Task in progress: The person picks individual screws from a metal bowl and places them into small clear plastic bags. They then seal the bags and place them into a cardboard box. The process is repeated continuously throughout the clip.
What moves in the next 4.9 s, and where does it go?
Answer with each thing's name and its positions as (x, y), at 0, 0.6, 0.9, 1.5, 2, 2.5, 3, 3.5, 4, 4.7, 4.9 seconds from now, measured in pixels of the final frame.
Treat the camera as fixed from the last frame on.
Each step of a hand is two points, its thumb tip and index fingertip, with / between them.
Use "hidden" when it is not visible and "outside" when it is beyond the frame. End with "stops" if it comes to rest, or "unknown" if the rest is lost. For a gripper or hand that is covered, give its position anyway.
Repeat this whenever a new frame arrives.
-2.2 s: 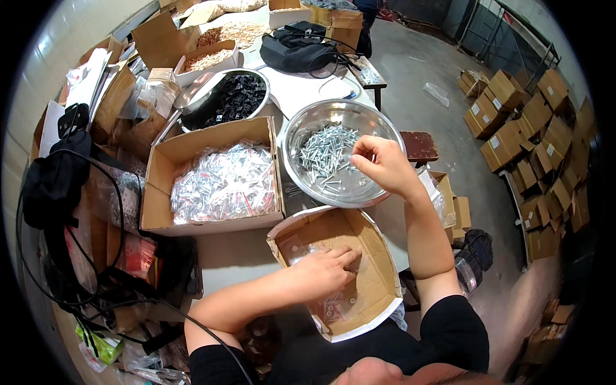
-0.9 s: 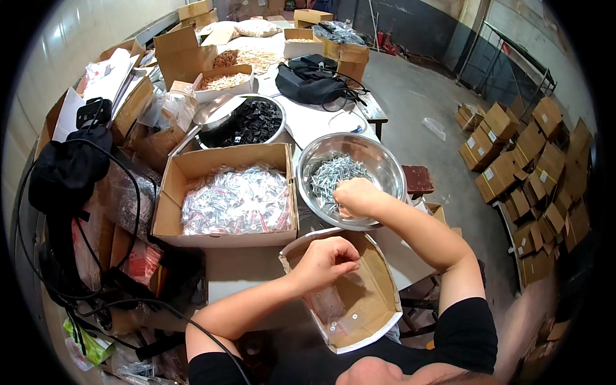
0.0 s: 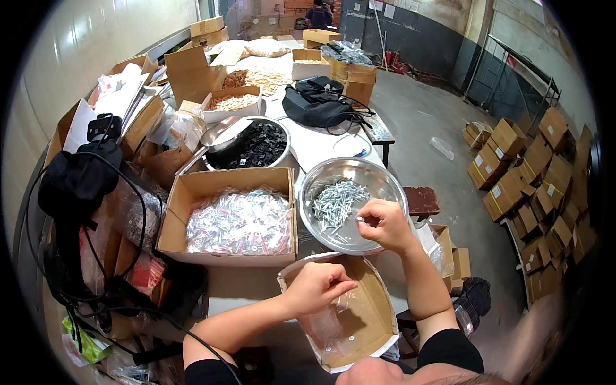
small clear zip bag: (343, 296) (338, 289) (345, 278) (343, 276) (344, 279) (337, 277) (334, 271) (343, 269) (313, 256) hidden hidden
small clear zip bag: (345, 343) (345, 343) (345, 343) (345, 343) (345, 343) (345, 343) (345, 343) (345, 343) (345, 343) (357, 343) (366, 342)
few silver screws: (362, 219) (359, 224) (362, 230) (352, 255) (350, 258) (338, 269) (333, 270) hidden hidden hidden hidden
left hand: (354, 285)/(346, 285) (347, 276)/(336, 281) (347, 274)/(353, 268) (348, 272)/(351, 270) (350, 279)/(338, 279) (355, 288)/(354, 272) (353, 277)/(346, 259) (342, 265)/(338, 264) (305, 255)/(308, 246) (344, 351)/(354, 344) (355, 346)/(361, 341)
right hand: (360, 224)/(360, 218) (355, 229)/(357, 222) (359, 238)/(358, 231) (352, 258)/(350, 253) (351, 262)/(348, 257) (342, 272)/(337, 268) (343, 278)/(342, 269) (349, 267)/(352, 261) (353, 234)/(358, 231) (361, 216)/(355, 209) (354, 220)/(346, 215)

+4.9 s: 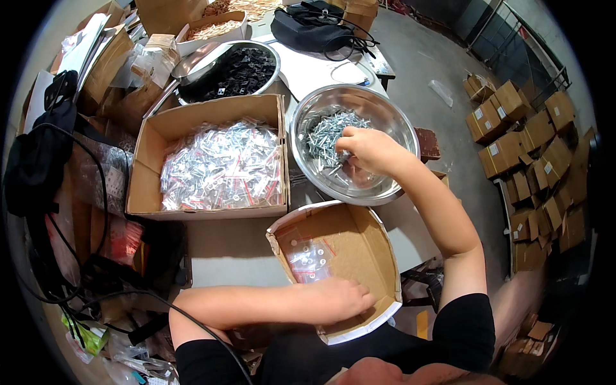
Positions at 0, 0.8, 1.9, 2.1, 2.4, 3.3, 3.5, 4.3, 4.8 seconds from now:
small clear zip bag: (366, 306) (350, 227) (339, 244) (343, 239) (347, 236) (340, 245) (335, 255) (338, 230) (334, 231)
few silver screws: hidden (367, 155) (372, 168) (370, 169) (369, 170) (371, 175) (369, 180) (348, 215) (333, 231)
left hand: (353, 309)/(360, 302) (350, 222)/(349, 218) (353, 227)/(357, 221) (350, 224)/(359, 215) (350, 228)/(352, 225) (357, 238)/(358, 233) (353, 244)/(344, 242) (359, 244)/(348, 232) (358, 250)/(349, 237)
right hand: (353, 160)/(344, 153) (366, 158)/(363, 155) (372, 164)/(367, 163) (371, 165)/(366, 163) (372, 165)/(365, 162) (372, 172)/(365, 169) (372, 178)/(364, 175) (350, 219)/(343, 215) (345, 227)/(338, 217)

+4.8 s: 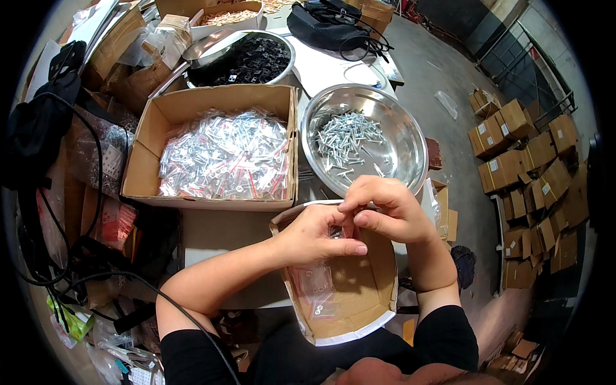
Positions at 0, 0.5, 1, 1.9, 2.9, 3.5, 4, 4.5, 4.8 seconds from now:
small clear zip bag: (343, 232) (351, 219) (350, 238) (354, 237) (348, 208) (353, 203) (369, 184) (374, 171) (354, 197)
few silver screws: (340, 232) (351, 222) (350, 242) (354, 240) (351, 209) (356, 203) (373, 183) (377, 171) (356, 198)
left hand: (363, 253)/(354, 240) (353, 212)/(353, 209) (348, 218)/(344, 226) (353, 220)/(354, 223) (338, 208)/(326, 219) (344, 215)/(338, 211) (347, 221)/(334, 186) (350, 218)/(341, 195) (344, 210)/(339, 198)
right hand: (354, 229)/(348, 217) (360, 217)/(361, 207) (353, 224)/(355, 223) (355, 219)/(363, 218) (364, 214)/(361, 196) (368, 203)/(372, 192) (385, 185)/(385, 171) (387, 170)/(387, 161) (365, 210)/(371, 192)

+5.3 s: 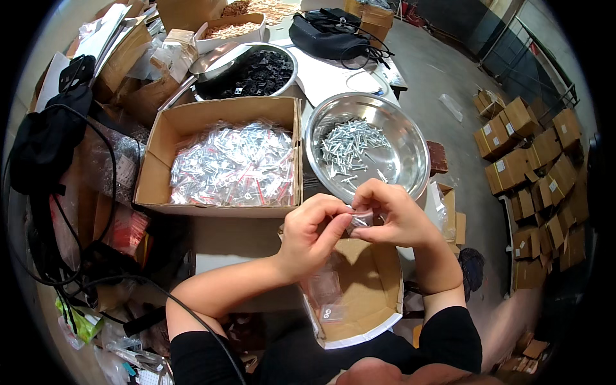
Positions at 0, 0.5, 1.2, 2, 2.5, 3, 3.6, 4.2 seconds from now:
small clear zip bag: (360, 219) (355, 232) (337, 227) (339, 244) hidden hidden hidden hidden
small clear zip bag: (331, 313) (331, 313) (331, 313) (331, 313) (331, 313) (338, 314) (349, 268) (354, 264)
few silver screws: (360, 222) (350, 226) (334, 231) hidden hidden hidden hidden hidden
left hand: (347, 218)/(348, 213) (351, 225)/(351, 222) (331, 214)/(330, 210) (332, 236)/(330, 231) (313, 275)/(331, 257) (321, 310)/(333, 303) (360, 257)/(358, 253) (368, 255)/(369, 247)
right hand: (355, 229)/(359, 208) (360, 229)/(368, 222) (352, 225)/(359, 216) (350, 246)/(355, 237) (367, 179)/(372, 178) (389, 150)/(391, 145) (370, 157)/(367, 146) (365, 168)/(366, 164)

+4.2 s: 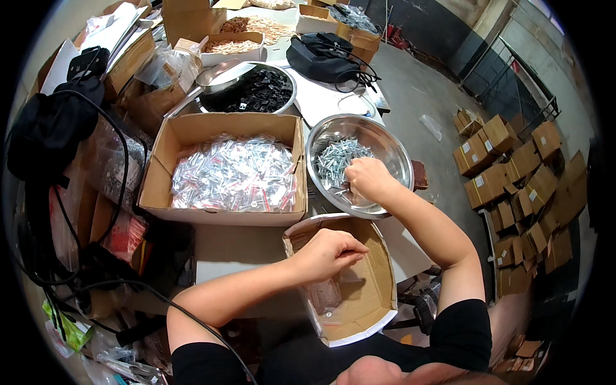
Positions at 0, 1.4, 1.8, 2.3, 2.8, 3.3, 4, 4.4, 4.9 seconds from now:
small clear zip bag: (350, 267) (340, 251) (340, 246) (342, 240) (351, 231) (330, 207) hidden hidden hidden
few silver screws: hidden (357, 233) (340, 243) (340, 240) (335, 228) (328, 212) hidden hidden hidden
left hand: (363, 258)/(363, 251) (351, 264)/(349, 250) (357, 257)/(351, 243) (360, 246)/(353, 228) (346, 228)/(345, 224) (314, 201)/(313, 200) (308, 260)/(306, 255) (299, 257)/(302, 249) (329, 267)/(330, 257)
right hand: (354, 183)/(355, 179) (362, 234)/(357, 231) (350, 249)/(345, 241) (350, 249)/(355, 240) (358, 230)/(361, 223) (368, 229)/(374, 225) (357, 186)/(357, 180) (348, 201)/(347, 194) (345, 191)/(345, 186)

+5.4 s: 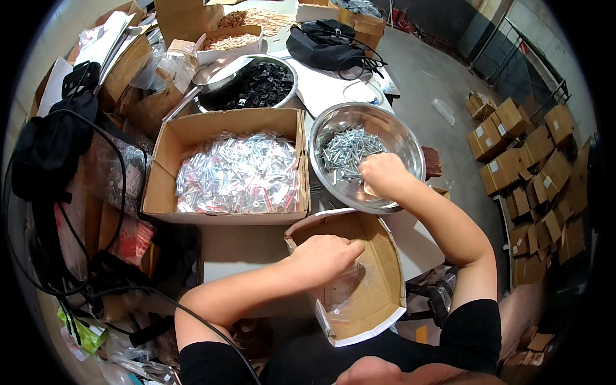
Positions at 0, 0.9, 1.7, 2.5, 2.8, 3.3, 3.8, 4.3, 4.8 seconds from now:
small clear zip bag: (353, 266) (353, 264) (361, 250) (360, 257) (357, 258) (354, 259) (353, 254) (358, 233) (281, 172)
few silver screws: hidden (363, 179) (374, 171) (370, 214) (365, 220) (350, 238) (346, 247) (319, 219) (279, 178)
left hand: (347, 262)/(348, 254) (354, 252)/(352, 242) (364, 238)/(365, 232) (356, 246)/(351, 240) (363, 247)/(351, 244) (364, 258)/(362, 236) (367, 265)/(363, 237) (352, 227)/(352, 223) (280, 173)/(278, 168)
right hand: (367, 192)/(373, 180) (369, 188)/(369, 181) (374, 179)/(372, 175) (365, 221)/(364, 214) (362, 227)/(361, 221) (352, 242)/(347, 234) (351, 250)/(349, 241) (363, 228)/(366, 218) (380, 186)/(383, 184)

